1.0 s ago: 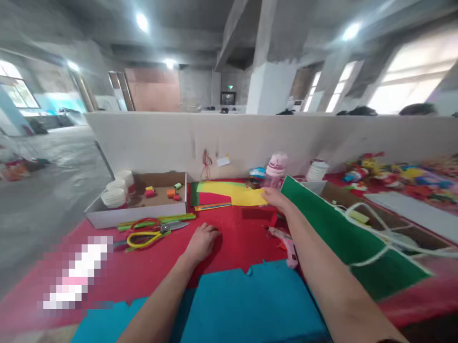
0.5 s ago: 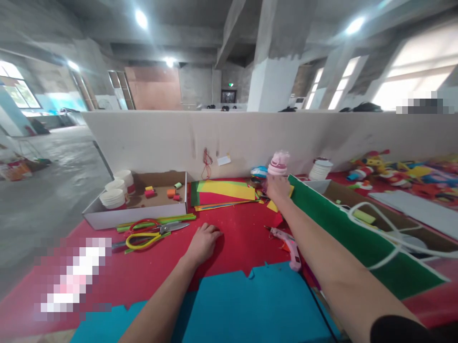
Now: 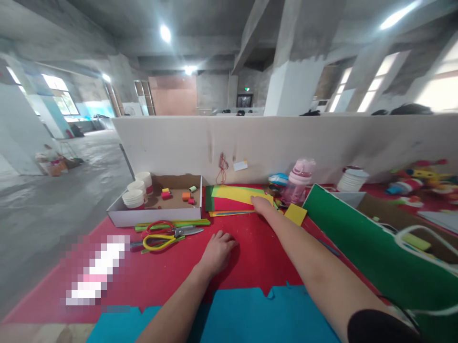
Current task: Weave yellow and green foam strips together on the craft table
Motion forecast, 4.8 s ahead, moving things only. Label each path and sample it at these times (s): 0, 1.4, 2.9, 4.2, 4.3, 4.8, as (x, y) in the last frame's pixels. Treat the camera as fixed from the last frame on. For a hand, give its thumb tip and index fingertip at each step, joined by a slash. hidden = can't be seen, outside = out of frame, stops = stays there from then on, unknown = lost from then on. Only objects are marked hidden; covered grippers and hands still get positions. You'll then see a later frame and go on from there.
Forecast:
long yellow sheet: (242, 194) (204, 240) (227, 267) stops
left hand: (230, 249)/(239, 244) (180, 250)/(189, 235) (185, 263)/(190, 261) (184, 254)/(180, 263) (184, 253)/(181, 261) (185, 251)/(181, 258)
right hand: (255, 205)/(252, 201) (244, 318)/(231, 284) (254, 260)/(249, 262) (257, 257)/(258, 258) stops

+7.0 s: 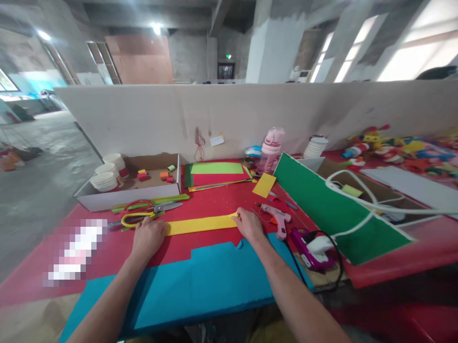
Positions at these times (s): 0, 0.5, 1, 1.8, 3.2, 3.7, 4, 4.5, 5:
long yellow sheet: (201, 225) (201, 225) (198, 225) (208, 223) (190, 225) (197, 225) (192, 226) (197, 224) (224, 217)
left hand: (165, 224)/(161, 232) (165, 226)/(162, 232) (173, 228)/(196, 222) (179, 232)/(194, 226) (220, 231)/(214, 213) (183, 236)/(177, 216) (170, 241)/(162, 222) (172, 235)/(175, 235) (175, 207)/(178, 206)
right hand: (234, 217)/(237, 217) (235, 218)/(237, 211) (220, 225)/(204, 221) (181, 237)/(184, 218) (215, 222)/(218, 207) unknown

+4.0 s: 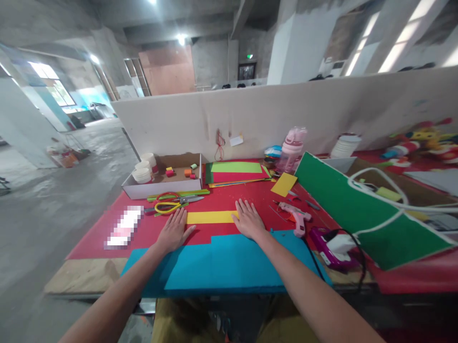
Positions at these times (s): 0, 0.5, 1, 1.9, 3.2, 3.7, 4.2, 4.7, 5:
long yellow sheet: (213, 217) (217, 216) (242, 212) (242, 212) (242, 212) (242, 212) (242, 212) (242, 212) (247, 212)
red utility knife: (152, 211) (152, 211) (152, 211) hidden hidden (149, 206) (131, 212) (194, 190) (194, 195)
left hand: (194, 228)/(187, 211) (195, 223)/(198, 223) (199, 199)/(201, 199) (173, 204)/(177, 204) unknown
right hand: (233, 215)/(237, 202) (239, 210)/(243, 198) (211, 212)/(212, 201) unknown

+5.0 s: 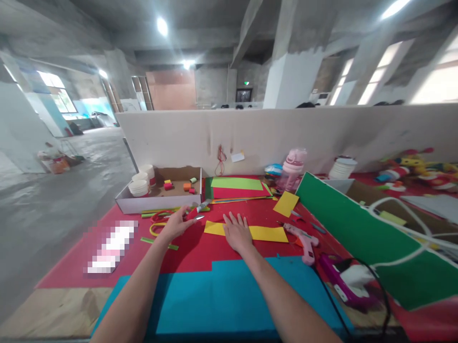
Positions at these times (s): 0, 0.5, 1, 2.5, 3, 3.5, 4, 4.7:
red utility knife: (195, 212) (188, 219) (190, 220) (183, 231) (188, 226) (191, 227) (191, 231) (191, 232)
left hand: (197, 219)/(194, 211) (185, 223)/(189, 217) (183, 223)/(190, 217) unknown
right hand: (224, 225)/(225, 214) (215, 229)/(217, 217) (217, 226)/(214, 216) (217, 229)/(213, 220) (217, 229)/(213, 220) (217, 229)/(210, 219) (215, 230)/(209, 223) (216, 230)/(209, 223)

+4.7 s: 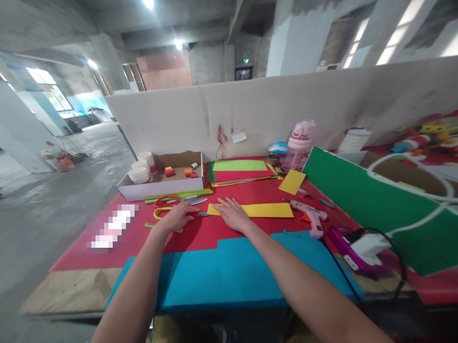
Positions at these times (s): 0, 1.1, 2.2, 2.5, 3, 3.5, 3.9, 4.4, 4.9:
long yellow sheet: (250, 211) (250, 211) (245, 220) stops
red utility knife: (195, 214) (198, 217) (194, 213) (194, 213) (198, 214) (202, 215) (202, 217) (207, 217) (214, 220)
left hand: (193, 216)/(201, 214) (200, 218)/(208, 213) (191, 215)/(200, 210) (193, 214)/(201, 209) (196, 215)/(205, 210) (199, 216)/(208, 212) (199, 217)/(209, 213) (205, 218)/(214, 214) (211, 220)/(220, 217)
right hand: (219, 211)/(212, 205) (224, 210)/(215, 203) (226, 210)/(216, 207) (225, 211)/(216, 206) (225, 211)/(216, 206) (225, 211)/(215, 206) (230, 212)/(222, 207) (238, 218)/(229, 211) (239, 218)/(230, 211)

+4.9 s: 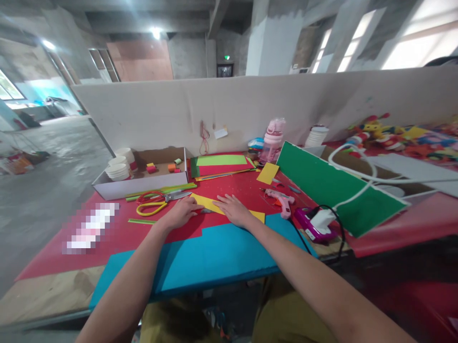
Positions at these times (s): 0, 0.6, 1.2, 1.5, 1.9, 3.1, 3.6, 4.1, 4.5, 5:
long yellow sheet: (226, 209) (225, 209) (212, 205) (211, 206) (212, 206) (211, 202) (211, 202) (210, 202) (211, 200) (215, 202)
red utility knife: (198, 212) (192, 210) (191, 209) (195, 209) (197, 210) (202, 211) (207, 212) (211, 214) (212, 212) (216, 214)
left hand: (195, 211)/(204, 208) (189, 211)/(198, 206) (187, 210)/(195, 205) (191, 209)/(199, 206) (194, 211)/(203, 207) (199, 211)/(208, 207) (203, 212)/(212, 208) (209, 215)/(218, 212) (208, 214)/(217, 209) (213, 214)/(221, 210)
right hand: (221, 208)/(213, 203) (222, 208)/(213, 203) (212, 203)/(205, 199) (219, 206)/(210, 201) (219, 205)/(210, 201) (227, 205)/(217, 201) (230, 206)/(218, 202) (230, 207)/(218, 201) (226, 203)/(217, 197) (236, 205)/(226, 200)

